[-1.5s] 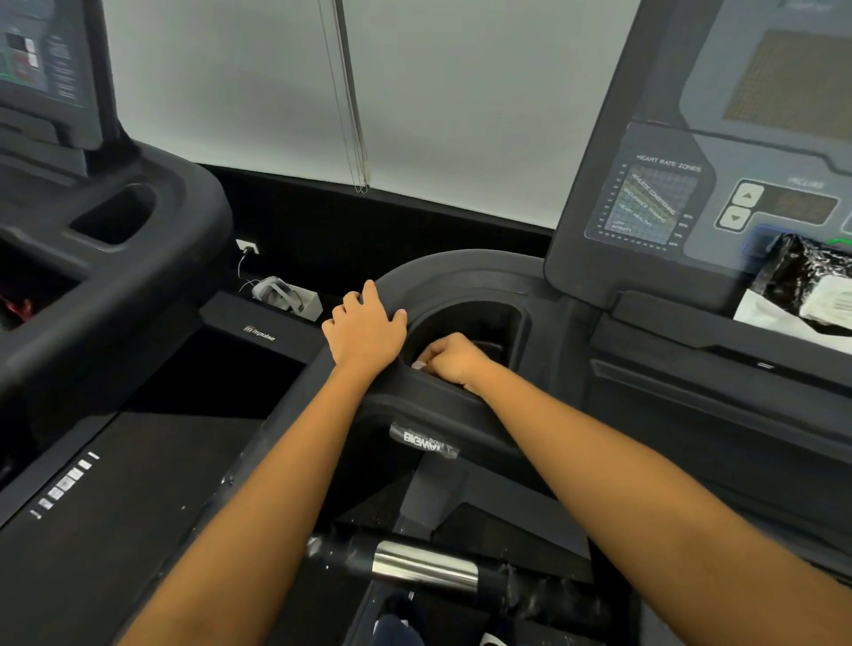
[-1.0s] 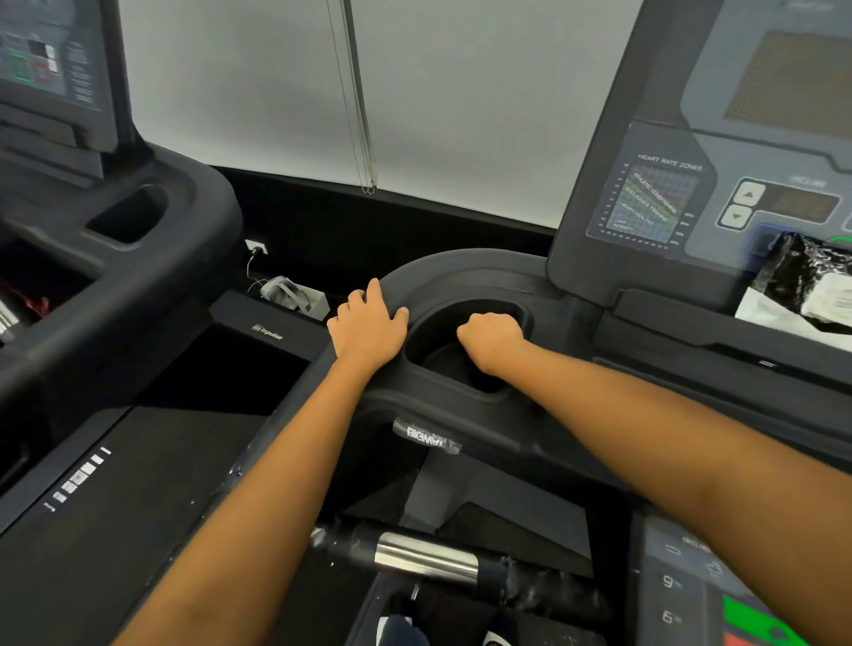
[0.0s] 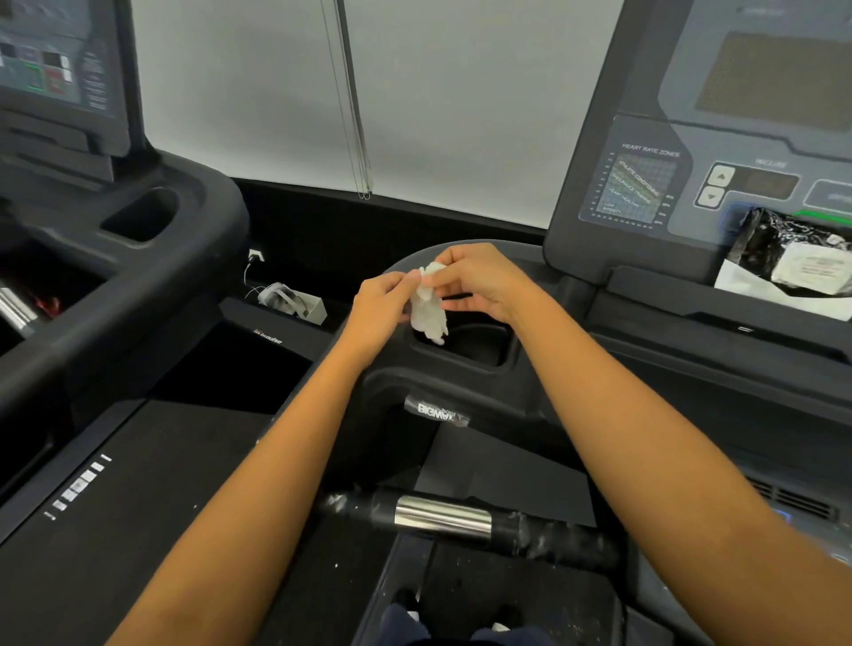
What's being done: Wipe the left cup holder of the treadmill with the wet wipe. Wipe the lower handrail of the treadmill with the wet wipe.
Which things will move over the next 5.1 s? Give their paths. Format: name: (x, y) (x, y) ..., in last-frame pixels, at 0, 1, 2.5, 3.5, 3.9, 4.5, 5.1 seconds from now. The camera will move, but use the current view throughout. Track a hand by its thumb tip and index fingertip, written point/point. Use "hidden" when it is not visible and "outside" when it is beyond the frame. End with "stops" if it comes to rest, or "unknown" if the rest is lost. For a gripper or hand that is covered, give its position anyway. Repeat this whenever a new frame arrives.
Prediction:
white wet wipe: (429, 306) (306, 375) (260, 432) (184, 551) (227, 479) (231, 472) (326, 509)
left hand: (418, 275)/(428, 291) (278, 323)/(285, 330) (239, 416)/(262, 443) (122, 524)/(160, 541) (123, 537)/(181, 543) (134, 549)/(180, 543) (221, 483)/(229, 491)
right hand: (423, 283)/(426, 274) (232, 438)/(274, 379) (236, 497)/(247, 433) outside/(157, 575) (181, 559)/(221, 526) (212, 538)/(217, 495) (334, 527)/(343, 469)

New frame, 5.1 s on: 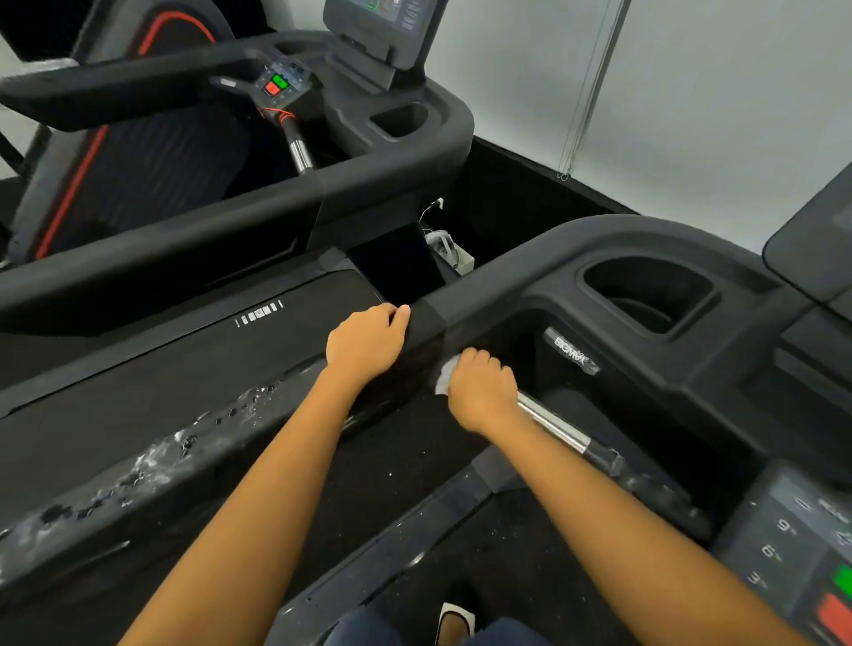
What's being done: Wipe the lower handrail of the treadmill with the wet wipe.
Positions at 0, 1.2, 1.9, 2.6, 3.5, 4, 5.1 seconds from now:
white wet wipe: (449, 374) (452, 374) (459, 371) (457, 365) (611, 462) (610, 448) (750, 468)
left hand: (401, 303)/(396, 318) (431, 315)/(410, 317) (433, 313)/(412, 313) (453, 322)/(432, 283) (518, 377)/(529, 339) (544, 401)/(528, 410) (544, 399)/(533, 409)
right hand: (449, 389)/(473, 354) (461, 387)/(475, 370) (457, 397)/(473, 374) (454, 381)/(473, 364) (616, 471)/(638, 478) (576, 477)/(606, 454) (697, 499)/(750, 464)

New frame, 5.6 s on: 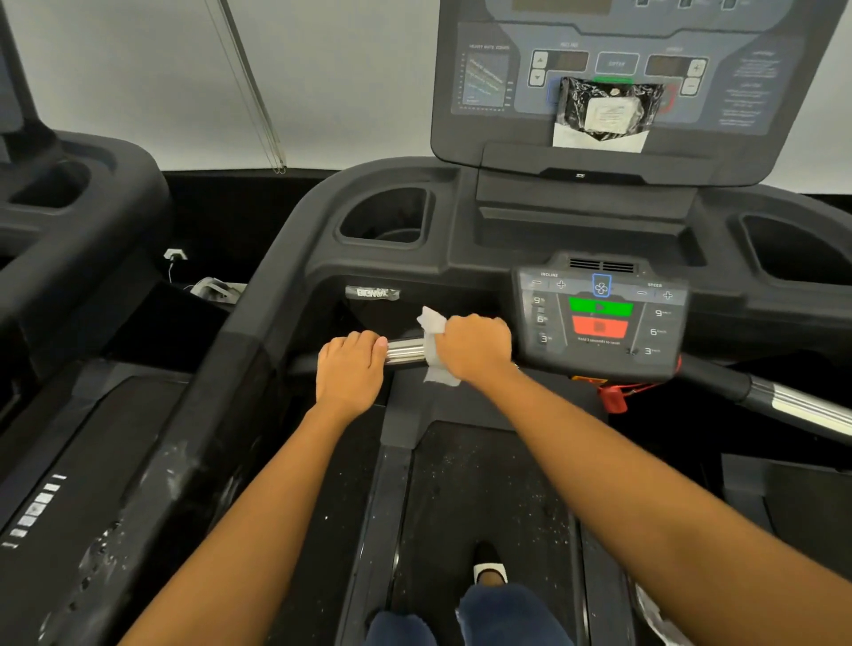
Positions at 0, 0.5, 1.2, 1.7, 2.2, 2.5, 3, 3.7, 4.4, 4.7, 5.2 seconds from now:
white wet wipe: (438, 346) (479, 352) (428, 347) (338, 361) (203, 371) (208, 367) (207, 365) (239, 402) (164, 440) (155, 431) (189, 420)
left hand: (376, 338)/(376, 350) (377, 342)/(378, 352) (374, 338)/(379, 348) (287, 315)/(307, 303) (109, 392)/(138, 407) (95, 418)/(128, 439) (114, 449)/(139, 496) (118, 461)/(147, 500) (101, 493)/(128, 512) (54, 569)/(45, 561) (18, 598)/(40, 572)
right hand: (447, 339)/(454, 341) (491, 342)/(493, 337) (428, 337)/(431, 346) (325, 372)/(341, 341) (183, 439)/(177, 371) (222, 396)/(197, 370) (217, 374)/(191, 352) (204, 432)/(263, 388) (199, 489)/(140, 441) (137, 501)/(142, 448) (187, 447)/(173, 391)

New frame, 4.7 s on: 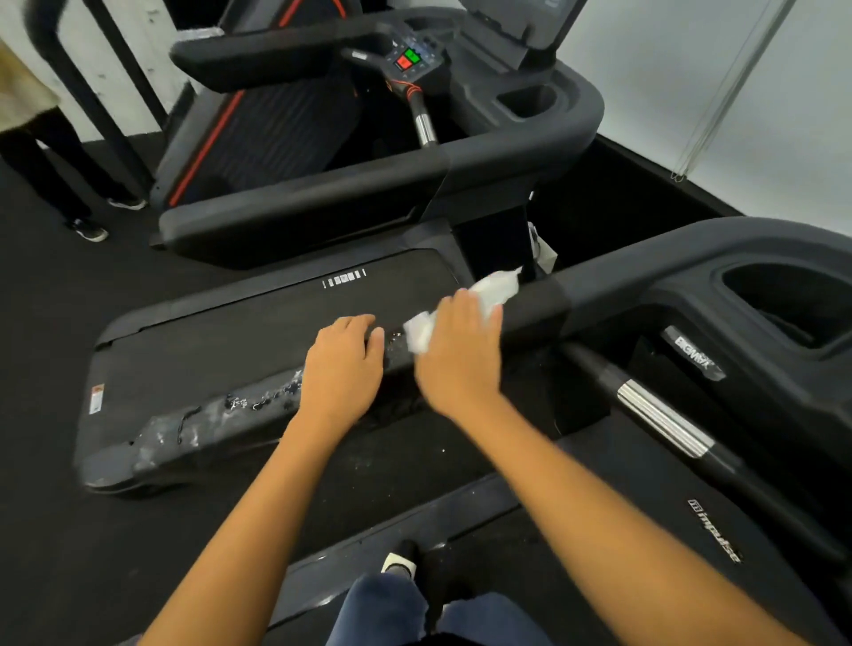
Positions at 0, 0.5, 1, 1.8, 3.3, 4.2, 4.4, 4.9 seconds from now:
white wet wipe: (466, 304) (486, 316) (404, 354) (399, 342) (248, 418) (149, 428) (126, 456) (137, 440)
left hand: (374, 327)/(371, 317) (363, 327)/(372, 322) (376, 316)/(391, 336) (356, 315)/(364, 323) (330, 351)/(329, 366) (122, 454)/(156, 445) (166, 460)/(139, 453) (126, 472)/(160, 456)
right hand: (425, 333)/(450, 306) (471, 330)/(494, 289) (417, 322)/(404, 298) (414, 299)/(416, 298) (381, 302)/(394, 318) (341, 325)/(378, 352) stops

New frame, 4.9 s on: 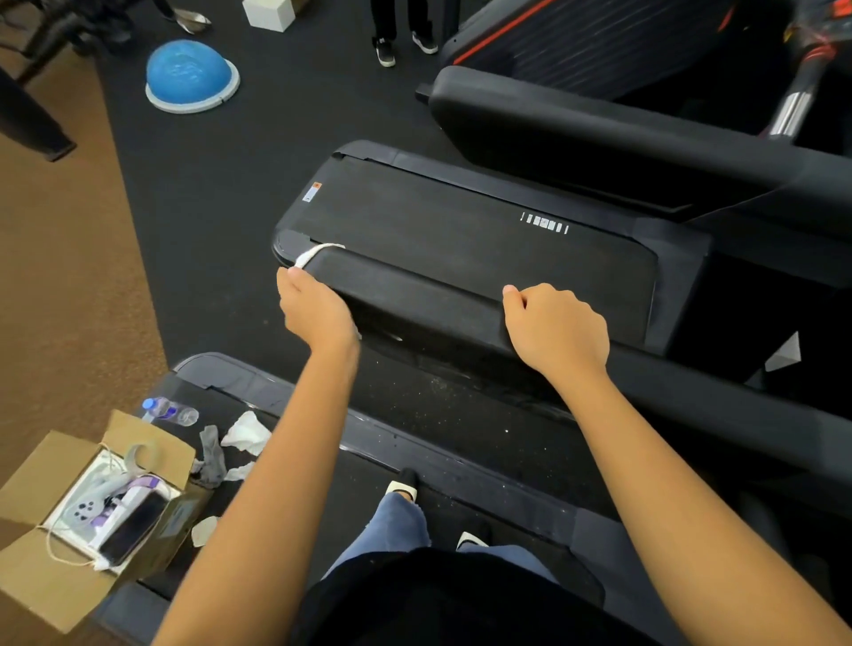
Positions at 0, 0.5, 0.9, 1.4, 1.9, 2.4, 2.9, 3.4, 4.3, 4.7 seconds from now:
white wet wipe: (310, 256) (368, 341) (353, 350) (318, 332) (327, 337) (352, 364) (317, 305) (376, 305) (459, 300) (435, 314)
left hand: (290, 275)/(317, 279) (417, 315)/(389, 330) (389, 326)/(375, 334) (353, 321)/(349, 323) (363, 327)/(360, 321) (378, 325)/(375, 326) (370, 280)/(350, 275) (401, 336)/(403, 320) (485, 315)/(498, 327) (454, 247)/(448, 262)
right hand: (519, 281)/(532, 331) (516, 282)/(528, 331) (513, 281)/(521, 324) (511, 282)/(525, 326) (511, 282)/(524, 325) (508, 282)/(521, 324) (509, 282)/(526, 329) (514, 285)/(535, 333) (533, 274)/(514, 295) (447, 316)/(462, 336)

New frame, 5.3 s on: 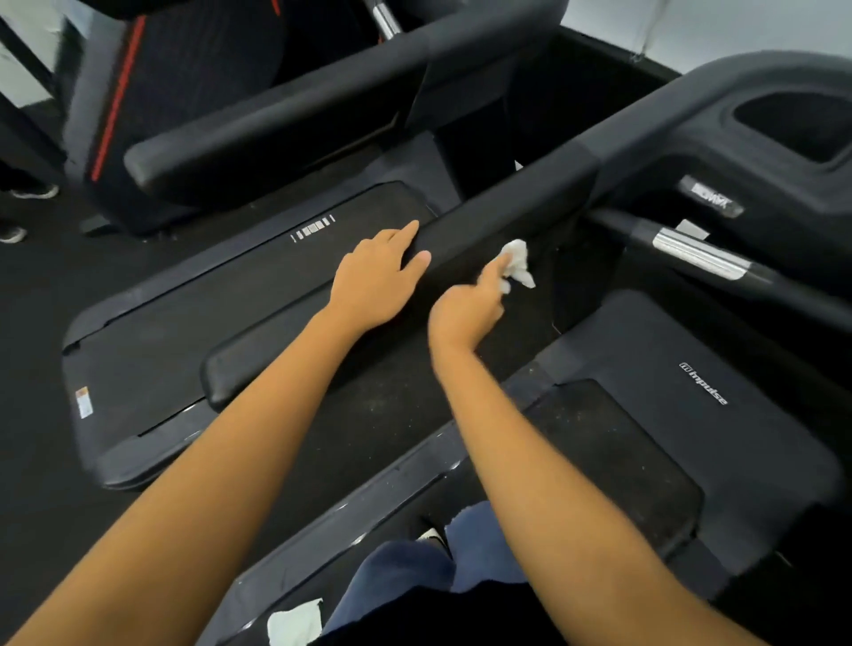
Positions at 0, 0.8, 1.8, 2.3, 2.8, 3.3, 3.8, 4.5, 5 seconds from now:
white wet wipe: (514, 265) (495, 255) (427, 329) (442, 323) (483, 297) (596, 220) (564, 250) (449, 327) (381, 362)
left hand: (425, 249)/(413, 215) (392, 243)/(406, 222) (395, 241)/(406, 220) stops
right hand: (467, 293)/(502, 252) (444, 256)/(455, 235) (384, 321)/(424, 314) (404, 316)/(416, 304) (455, 304)/(467, 279) (562, 209)/(591, 212) (558, 218)/(567, 237) (406, 300)/(437, 318) (432, 312)/(418, 323)

